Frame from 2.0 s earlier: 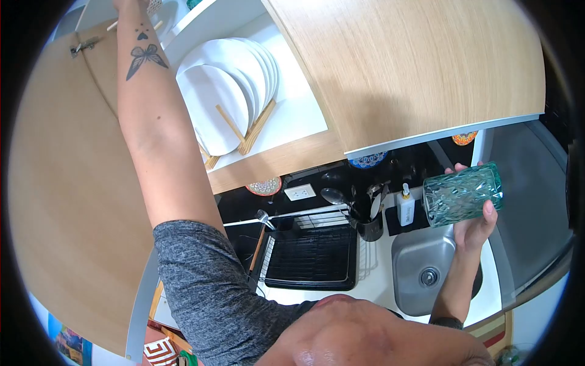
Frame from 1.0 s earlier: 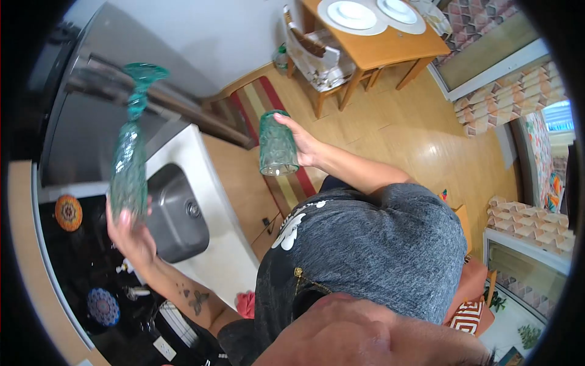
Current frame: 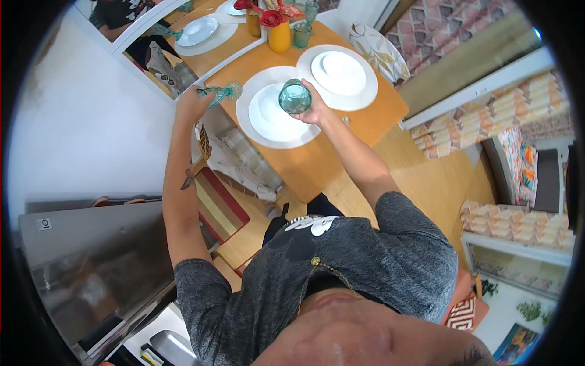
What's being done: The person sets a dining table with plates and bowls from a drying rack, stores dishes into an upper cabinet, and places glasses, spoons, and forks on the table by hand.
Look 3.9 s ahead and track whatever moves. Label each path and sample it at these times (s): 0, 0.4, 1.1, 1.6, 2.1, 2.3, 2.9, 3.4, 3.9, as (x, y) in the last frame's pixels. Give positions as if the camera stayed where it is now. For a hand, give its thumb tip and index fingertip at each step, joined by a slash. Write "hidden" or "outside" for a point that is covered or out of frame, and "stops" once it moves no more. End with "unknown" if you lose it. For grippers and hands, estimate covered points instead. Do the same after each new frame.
green glass tumbler: (295, 97) (265, 63) (263, 59) stops
green stemmed glass: (218, 93) (232, 48) (250, 36) (244, 43) (237, 52) (232, 55) (236, 51) stops
left hand: (214, 92)/(200, 88) (234, 46)/(219, 39) (251, 36)/(249, 24) (242, 53)/(232, 45) (248, 58)/(244, 57) (245, 59)/(241, 61) (247, 61)/(239, 59) (268, 66)/(255, 59) (312, 147)/(303, 137)
right hand: (303, 77)/(287, 86) (272, 46)/(259, 54) (275, 48)/(261, 56) (320, 28)/(321, 27) (300, 26)/(302, 23) (301, 26)/(302, 22) (309, 26)/(313, 20) (315, 40)/(313, 32) (329, 118)/(321, 112)

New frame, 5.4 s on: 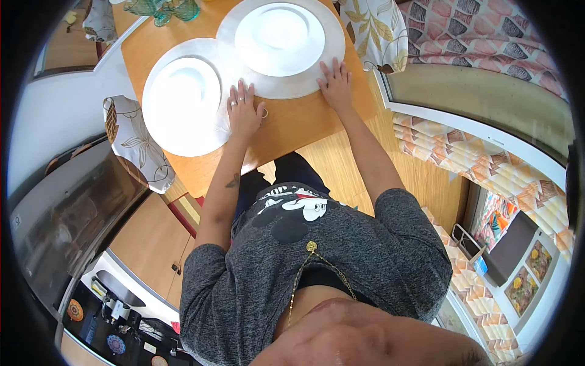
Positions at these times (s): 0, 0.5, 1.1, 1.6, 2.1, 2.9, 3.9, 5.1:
small key on a ring: (264, 113) (264, 113) (234, 100) (232, 69) stops
left hand: (261, 104)/(251, 84) (261, 110)/(252, 91) (241, 98)/(238, 96) (238, 83)/(236, 73) (202, 145)/(197, 142) (152, 175)/(142, 181) (195, 7)/(173, 5) (163, 1)/(170, 1)
right hand: (319, 77)/(322, 61) (320, 89)/(324, 72) (322, 87)/(327, 72) (323, 88)/(328, 72) (393, 43)/(415, 38) (397, 72)/(409, 65) outside outside

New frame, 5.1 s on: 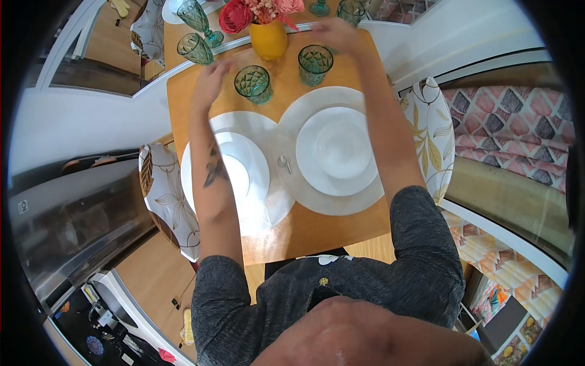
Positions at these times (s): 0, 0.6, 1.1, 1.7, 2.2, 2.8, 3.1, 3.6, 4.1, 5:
green stemmed glass: (197, 51) (209, 52) (211, 51) (214, 52) (214, 52) (214, 52) (214, 52) (214, 52) hidden hidden
green stemmed glass: (349, 14) (330, 22) (327, 21) (330, 22) (330, 22) (330, 22) (330, 22) hidden hidden hidden
left hand: (224, 61)/(230, 60) (226, 58)/(217, 57) (227, 59)/(218, 57) (177, 192)/(180, 201) (211, 252)/(219, 250) (221, 251)/(227, 242) (243, 280)/(247, 272) (234, 326)/(243, 321) (186, 353)/(186, 350) outside
right hand: (311, 39)/(316, 29) (321, 35)/(329, 25) (317, 35)/(324, 25) (432, 160)/(435, 158) (413, 204)/(397, 202) (399, 202)/(392, 204) (314, 238)/(318, 237) (201, 288)/(207, 284) (169, 320)/(170, 315) (166, 365)/outside

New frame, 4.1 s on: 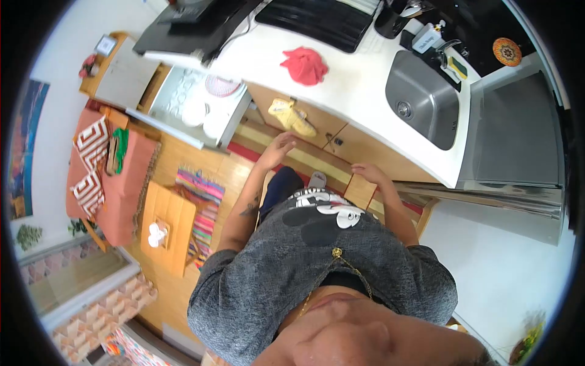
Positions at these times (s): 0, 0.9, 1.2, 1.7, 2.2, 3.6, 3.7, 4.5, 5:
metal spoon: hidden hidden hidden hidden hidden hidden hidden (385, 296) (365, 343)
metal fork: hidden hidden hidden hidden hidden hidden hidden (390, 290) (382, 333)
left hand: (294, 140)/(291, 130) (184, 106)/(177, 105) (173, 135)/(166, 140) (164, 115)/(152, 116) (193, 59)/(197, 52) outside outside (388, 288)/(386, 286) (374, 335)/(372, 333)
right hand: (352, 167)/(351, 164) (299, 61)/(298, 54) (291, 61)/(291, 54) (265, 53)/(269, 45) (267, 52)/(271, 44) (403, 125)/(404, 122) (405, 128)/(406, 125) (385, 288)/(385, 287) (370, 339)/(370, 337)

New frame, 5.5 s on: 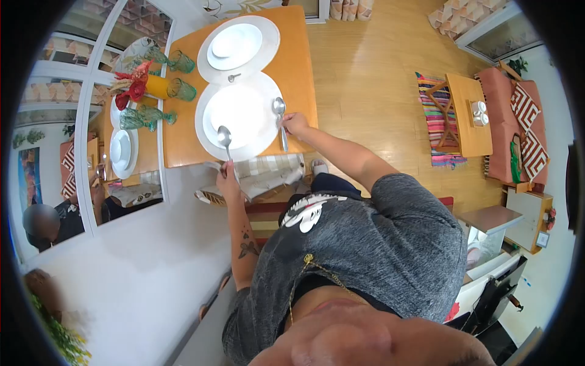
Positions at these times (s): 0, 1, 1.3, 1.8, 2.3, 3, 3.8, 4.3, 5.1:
metal spoon: (281, 119) (272, 103) stops
metal spoon: (226, 145) (248, 127) (246, 135) (282, 133) (270, 110) (276, 112) (282, 115) (362, 89) outside
metal fork: (289, 174) (226, 148) (234, 137) (200, 128) stops
metal fork: hidden hidden hidden (288, 130) (276, 111) (281, 118) (286, 122) (353, 90) (266, 36)
left hand: (231, 160)/(232, 159) (225, 139)/(233, 136) (234, 132)/(241, 130) (201, 121)/(200, 121) (204, 124)/(201, 121) (204, 147)/(199, 142) (229, 143)/(231, 137) (354, 91)/(354, 93) (266, 35)/(265, 36)
right hand: (278, 118)/(279, 120) (243, 136)/(242, 140) (237, 150)/(240, 150) (277, 141)/(277, 142) (267, 120)/(273, 122) (273, 121)/(280, 126) (284, 125)/(282, 123) (364, 96)/(361, 97) outside

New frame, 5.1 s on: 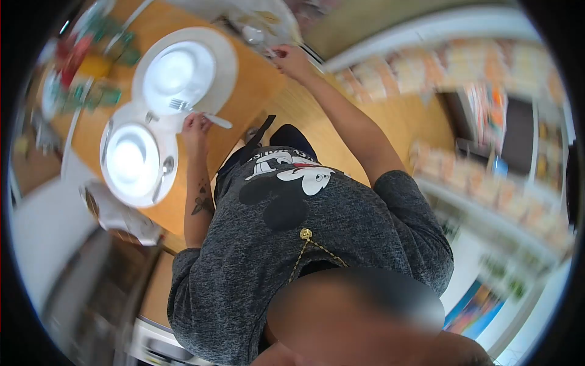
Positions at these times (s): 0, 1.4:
metal spoon: (261, 44) (141, 71)
left hand: (197, 112)/(198, 112) (205, 103)/(205, 110)
right hand: (269, 57)/(268, 50) (151, 61)/(144, 64)

